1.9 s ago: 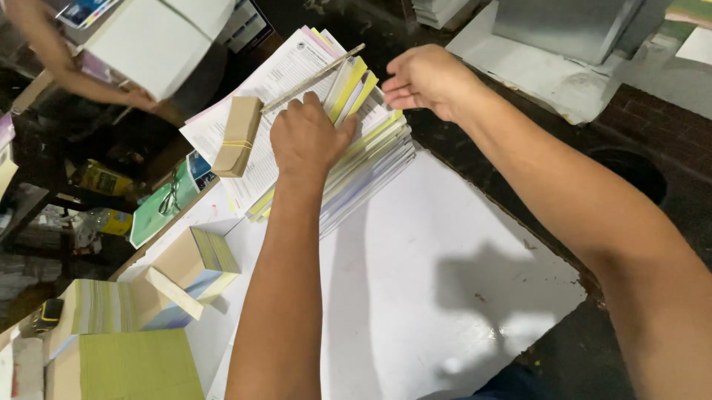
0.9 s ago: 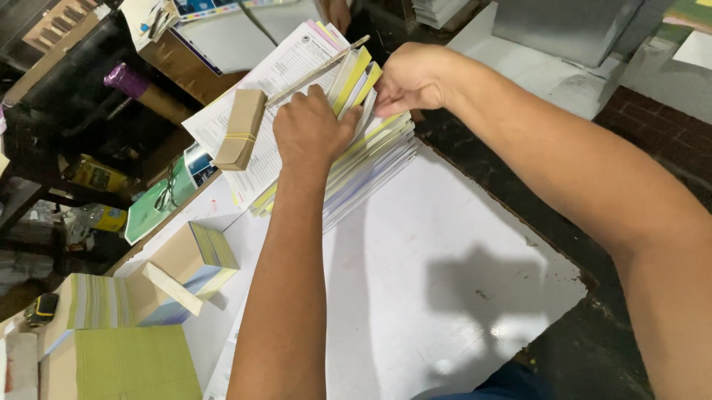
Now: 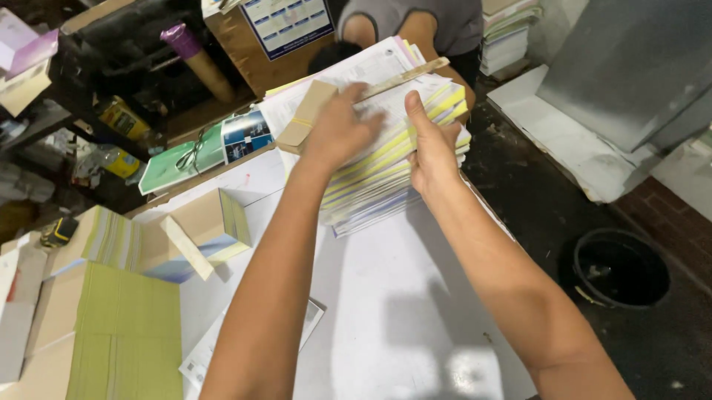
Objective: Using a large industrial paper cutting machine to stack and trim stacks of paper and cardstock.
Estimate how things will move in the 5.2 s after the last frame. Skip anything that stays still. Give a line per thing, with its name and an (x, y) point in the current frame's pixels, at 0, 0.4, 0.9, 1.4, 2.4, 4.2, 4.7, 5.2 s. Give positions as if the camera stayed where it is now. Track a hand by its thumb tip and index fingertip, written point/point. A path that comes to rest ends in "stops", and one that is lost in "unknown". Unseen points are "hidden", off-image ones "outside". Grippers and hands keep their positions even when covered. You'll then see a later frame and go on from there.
batch of white, yellow and pink forms: (373, 117) (364, 119) (366, 115) (374, 109) (415, 51) (378, 202) (211, 372) outside
brown block with rubber band: (306, 117) (308, 112) (310, 106) (312, 101) (270, 28) (278, 119) hidden hidden
flat wooden stick: (400, 79) (400, 79) (366, 69) (280, 81) (207, 32) hidden hidden hidden
left hand: (386, 129)/(367, 92) (365, 115)/(354, 90) (357, 80)/(349, 76) (322, 114)/(292, 104) (288, 39)/(277, 49) (325, 234)/(356, 216) outside outside
right hand: (412, 96)/(430, 93) (398, 115)/(439, 109) (407, 117)/(450, 107) (421, 109)/(467, 99) (476, 24)/outside unknown

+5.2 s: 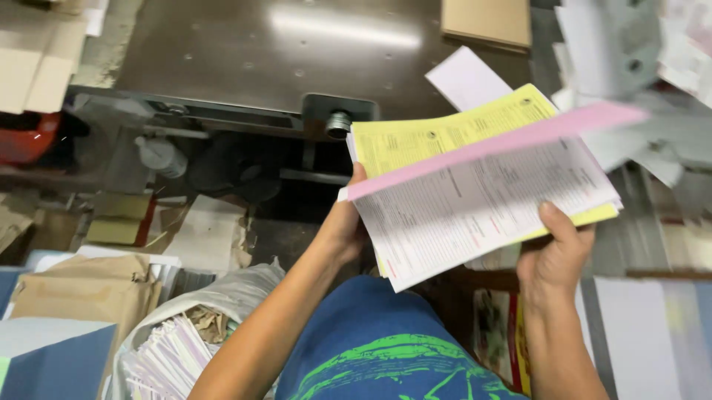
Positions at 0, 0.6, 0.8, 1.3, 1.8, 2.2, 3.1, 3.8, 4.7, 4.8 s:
batch of white, yellow and pink forms: (481, 189) (356, 59) (361, 53) (359, 55) (363, 30) (364, 20) outside (370, 1) (424, 87) (403, 92)
thick stack of printed forms: hidden hidden hidden hidden hidden hidden hidden (322, 28) (345, 13) (345, 13)
left hand: (357, 162)/(397, 169) (268, 62)/(294, 70) (283, 53)/(272, 52) (284, 25)/(295, 31) (285, 19)/(304, 27) (290, 16)/(297, 21) (347, 38)/(352, 31) (371, 80)/(370, 51) (352, 67)/(351, 55) (346, 81)/(348, 77)
right hand: (545, 206)/(571, 172) (400, 72)/(413, 63) (403, 64)/(418, 57) (396, 71)/(409, 81) (383, 59)/(384, 56) (388, 51)/(384, 55) (381, 66)/(376, 66) (377, 37)/(384, 29) (469, 82)/(462, 77) (443, 67)/(430, 67)

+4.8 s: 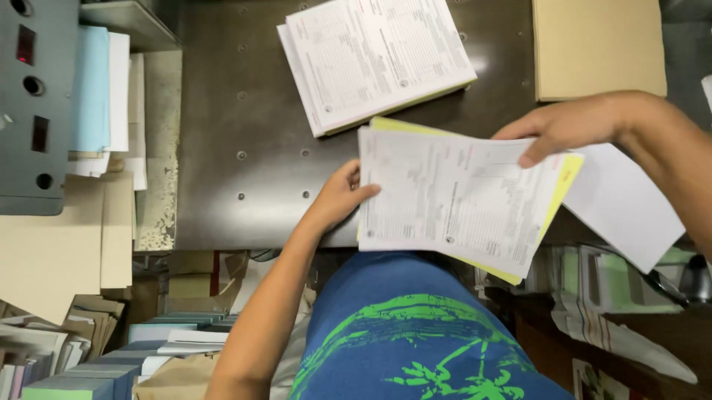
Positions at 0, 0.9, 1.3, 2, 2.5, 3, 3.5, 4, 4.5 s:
batch of white, yellow and pink forms: (458, 198) (370, 200) (369, 198) (376, 191) (369, 190) (347, 193) (338, 196) (343, 198) (349, 199)
left hand: (377, 189)/(376, 169) (316, 207)/(299, 182) (319, 204)/(307, 200) (312, 202)/(277, 179) (416, 219)/(397, 197) (393, 206)/(387, 193) (383, 208)/(382, 197) (377, 209)/(379, 199) (371, 209)/(375, 201)
right hand: (521, 166)/(493, 147) (441, 189)/(439, 176) (429, 188)/(431, 181) (445, 170)/(431, 169) (466, 170)/(432, 169) (415, 198)/(399, 180) (397, 210)/(392, 185) (421, 211)/(408, 201) (422, 214)/(415, 200)

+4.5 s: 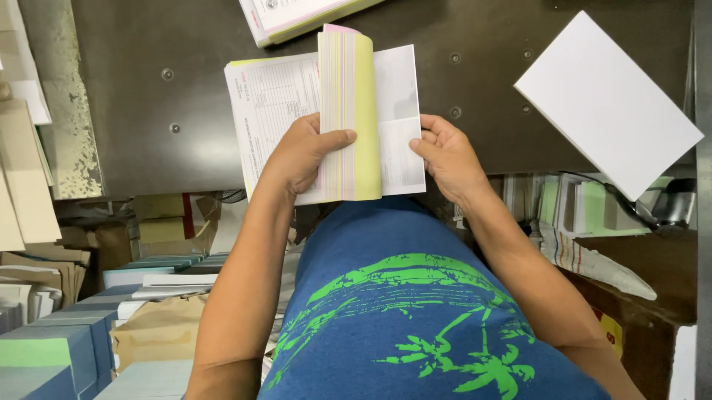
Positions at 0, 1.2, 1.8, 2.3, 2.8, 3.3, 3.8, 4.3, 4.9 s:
batch of white, yellow and pink forms: (325, 122) (328, 128) (330, 128) (344, 119) (332, 130) (337, 131) (340, 131) (350, 128) (354, 130)
brown cardstock sheet: outside outside outside outside outside outside outside outside (597, 5)
left hand: (351, 135)/(357, 125) (350, 136)/(356, 129) (332, 129)/(351, 127) (254, 166)/(233, 151) (266, 180)/(253, 172) (266, 169)/(253, 160) (271, 170)/(256, 148) (280, 168)/(265, 145) (281, 167)/(271, 144)
right hand: (412, 139)/(404, 122) (414, 136)/(406, 124) (427, 130)/(410, 123) (444, 122)/(423, 113) (535, 75)/(559, 43) outside outside outside (631, 79)/(635, 69)

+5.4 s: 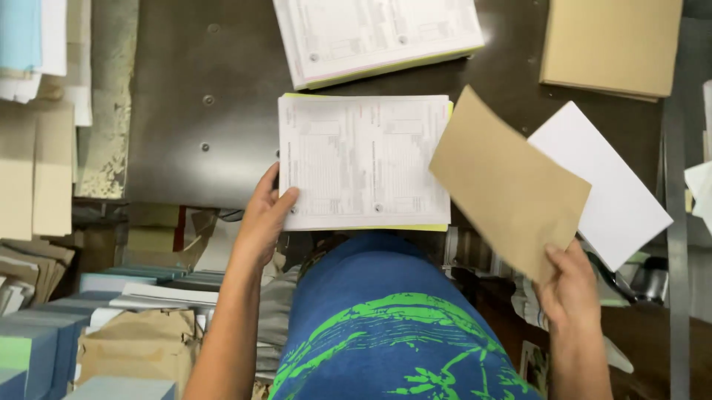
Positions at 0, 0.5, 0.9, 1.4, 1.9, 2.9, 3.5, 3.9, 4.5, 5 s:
batch of white, yellow and pink forms: (365, 162) (358, 161) (362, 156) (328, 173) (320, 179) (358, 180) (350, 131) (337, 96) (319, 118) (326, 143)
thick stack of printed forms: (378, 33) (378, 33) (378, 33) (378, 33) outside outside stops
brown cardstock sheet: (510, 183) (376, 172) (362, 156) (327, 175) (320, 182) (357, 183) (347, 143) (340, 129) (323, 144) (330, 161)
left hand: (297, 191)/(282, 164) (298, 188)/(280, 159) (303, 192)/(275, 161) (271, 183)/(264, 168) (263, 194)/(255, 176) (294, 181)/(286, 167) (253, 161)/(269, 149) (251, 158)/(232, 124) (258, 174)/(223, 143) (251, 184)/(238, 173)
right hand: (551, 247)/(547, 222) (446, 195)/(444, 177) (434, 175)/(442, 158) (412, 155)/(422, 138) (373, 66)/(372, 60) (420, 129)/(402, 141) (432, 128)/(420, 124) (430, 107)/(421, 67) (410, 134)/(413, 86) (426, 123)/(414, 108)

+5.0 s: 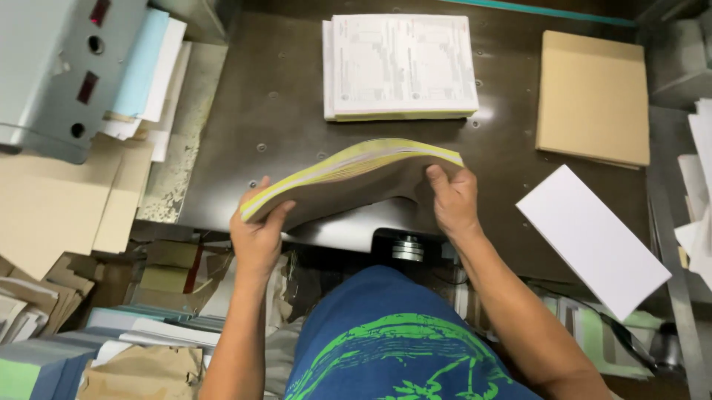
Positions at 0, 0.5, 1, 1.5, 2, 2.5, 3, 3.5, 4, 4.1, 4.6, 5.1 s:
batch of white, yellow and pink forms: (354, 178) (354, 186) (311, 201) (296, 203) (298, 223) (291, 219) (275, 150) (290, 171) (286, 173) (294, 167) (302, 182) (303, 178)
brown cardstock sheet: (356, 190) (357, 197) (322, 208) (303, 209) (303, 229) (295, 226) (286, 174) (298, 197) (294, 190) (302, 185) (308, 197) (307, 192)
left hand: (291, 205)/(282, 194) (300, 218)/(291, 203) (262, 182)/(258, 166) (287, 254)/(280, 249) (271, 244)/(246, 242) (241, 210)/(250, 207) (232, 198)/(195, 172) (242, 208)/(222, 178) (246, 219)/(186, 188) (248, 210)/(231, 187) (259, 215)/(232, 194) (263, 214)/(247, 199)
right hand: (432, 169)/(422, 160) (423, 184)/(419, 176) (349, 216)/(342, 212) (355, 227)/(345, 225) (327, 198)/(318, 176) (294, 179)/(294, 171) (318, 135)/(311, 99) (341, 143)/(330, 127) (343, 153)/(336, 132) (348, 145)/(337, 130) (351, 162)/(346, 138) (350, 165)/(346, 143)

